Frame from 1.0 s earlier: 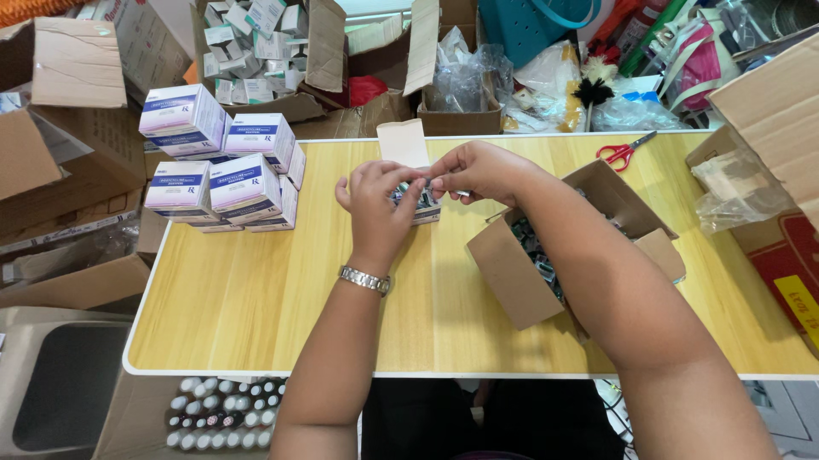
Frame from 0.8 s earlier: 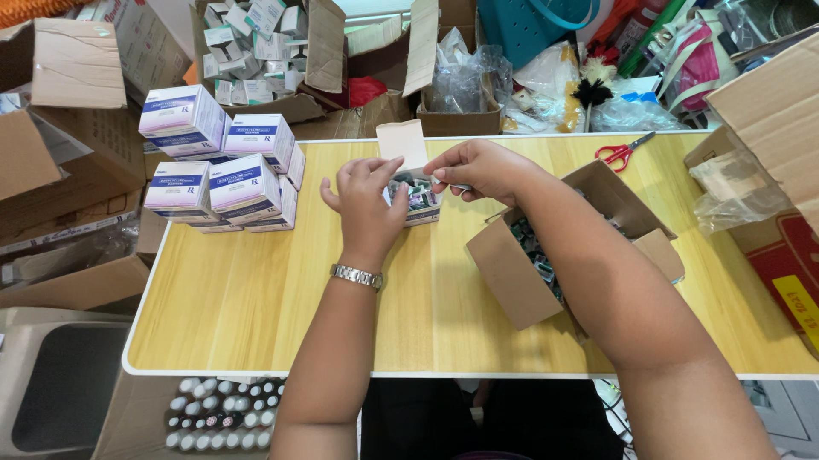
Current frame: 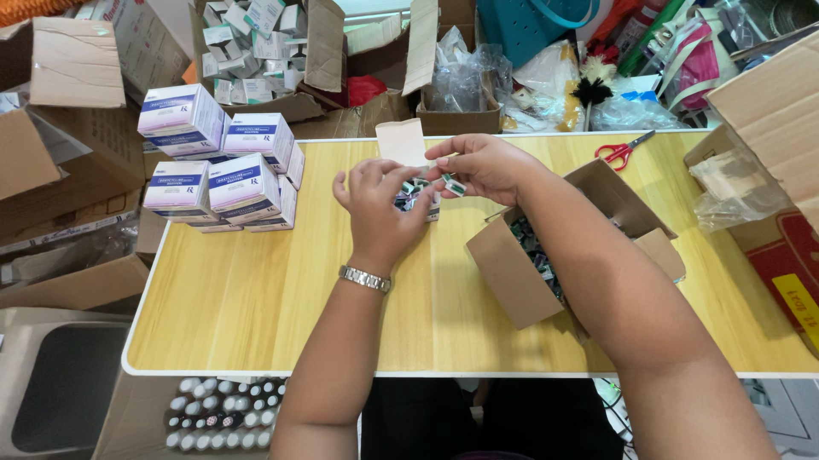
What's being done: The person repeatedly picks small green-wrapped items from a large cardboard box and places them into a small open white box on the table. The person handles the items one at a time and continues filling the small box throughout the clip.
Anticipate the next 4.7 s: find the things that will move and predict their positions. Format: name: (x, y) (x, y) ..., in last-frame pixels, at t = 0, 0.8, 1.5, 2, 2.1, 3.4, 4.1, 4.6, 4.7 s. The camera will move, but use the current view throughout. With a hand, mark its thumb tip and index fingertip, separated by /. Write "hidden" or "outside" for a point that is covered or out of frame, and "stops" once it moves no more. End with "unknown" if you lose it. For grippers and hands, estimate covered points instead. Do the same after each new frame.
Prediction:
small green-wrapped packets: (453, 187) (434, 188) (419, 200) hidden hidden hidden hidden hidden hidden
small green-wrapped packets: hidden hidden hidden hidden hidden (469, 192) (457, 172) stops
left hand: (432, 191)/(420, 175) (444, 199)/(434, 175) (445, 195)/(435, 177) (423, 198)/(418, 171) (425, 198)/(422, 177) (456, 210)/(447, 195) (429, 195)/(420, 185) (406, 190)/(401, 190) (412, 188)/(407, 186)
right hand: (440, 162)/(429, 157) (438, 163)/(422, 149) (426, 189)/(403, 159) (524, 177)/(529, 178) (545, 224)/(536, 216) (461, 210)/(470, 203) (447, 177)/(447, 180) (442, 169)/(431, 167) (446, 163)/(433, 160)

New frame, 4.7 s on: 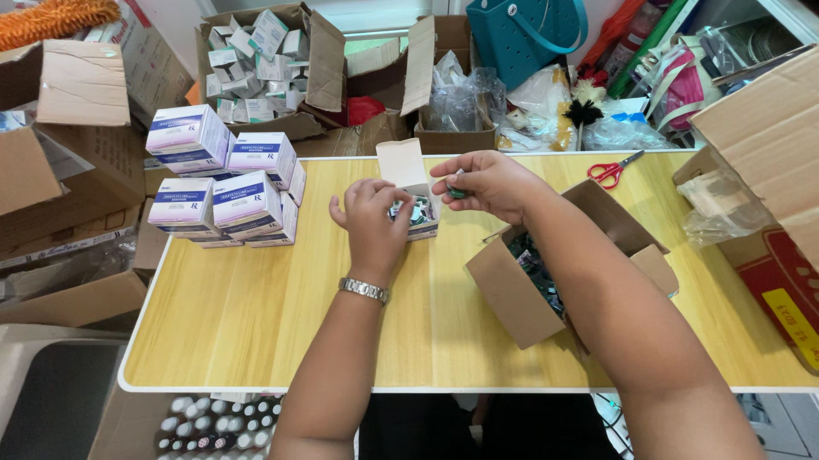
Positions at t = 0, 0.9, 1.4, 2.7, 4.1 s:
small green-wrapped packets: (457, 193) (451, 185) (438, 193) (410, 206) hidden
left hand: (415, 203)/(410, 201) (416, 204)/(413, 191) (426, 202)/(426, 194) (415, 208)/(410, 199) (424, 206)/(417, 208)
right hand: (448, 179)/(435, 175) (454, 170)/(439, 167) (442, 180)/(426, 170) (442, 162)/(441, 166) (531, 262)/(526, 250)

